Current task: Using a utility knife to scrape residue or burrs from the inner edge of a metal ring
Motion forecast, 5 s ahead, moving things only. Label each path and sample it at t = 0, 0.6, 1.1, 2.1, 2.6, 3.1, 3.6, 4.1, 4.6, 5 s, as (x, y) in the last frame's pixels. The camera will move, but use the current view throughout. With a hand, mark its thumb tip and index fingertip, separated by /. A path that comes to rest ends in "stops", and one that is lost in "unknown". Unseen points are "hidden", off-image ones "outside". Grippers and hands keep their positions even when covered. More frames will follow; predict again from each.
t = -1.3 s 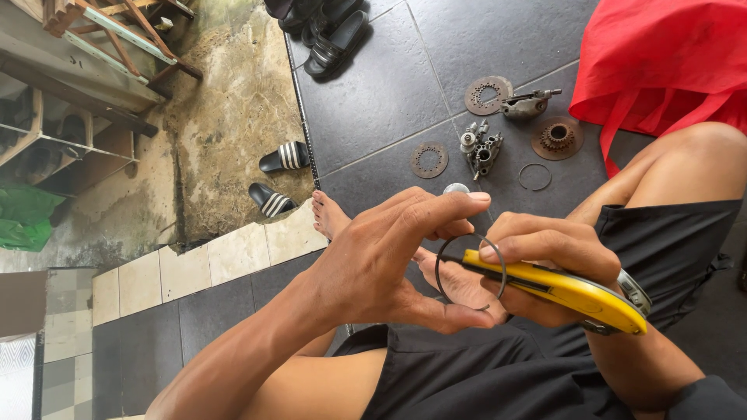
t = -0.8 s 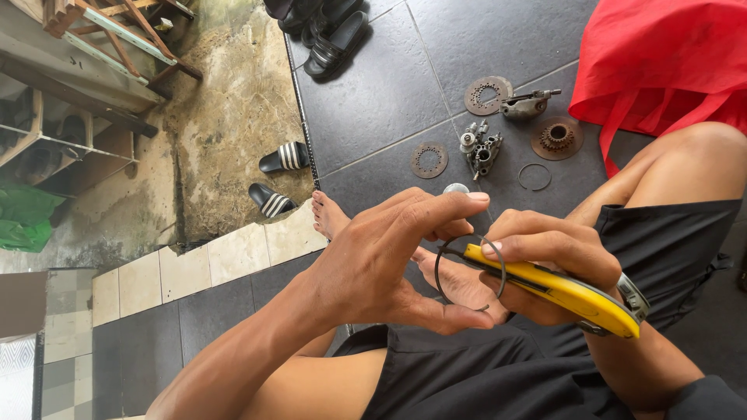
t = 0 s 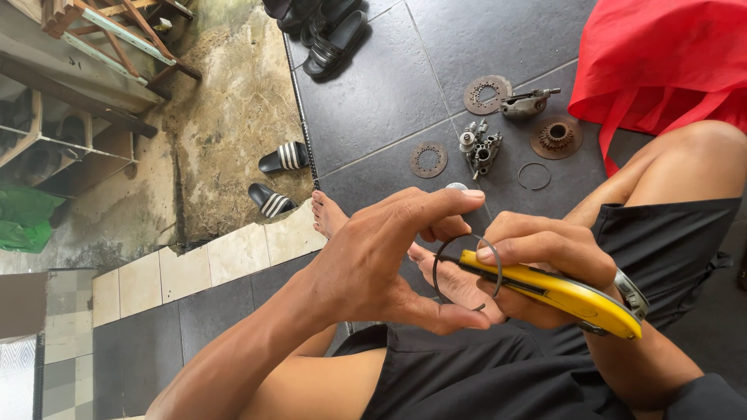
left hand: (474, 327)/(470, 195) (470, 329)/(473, 200) (468, 330)/(482, 213) (465, 327)/(487, 218) (456, 324)/(485, 222) (458, 324)/(486, 224) (457, 324)/(487, 231) (459, 320)/(491, 233) (457, 319)/(488, 230) (451, 322)/(487, 235)

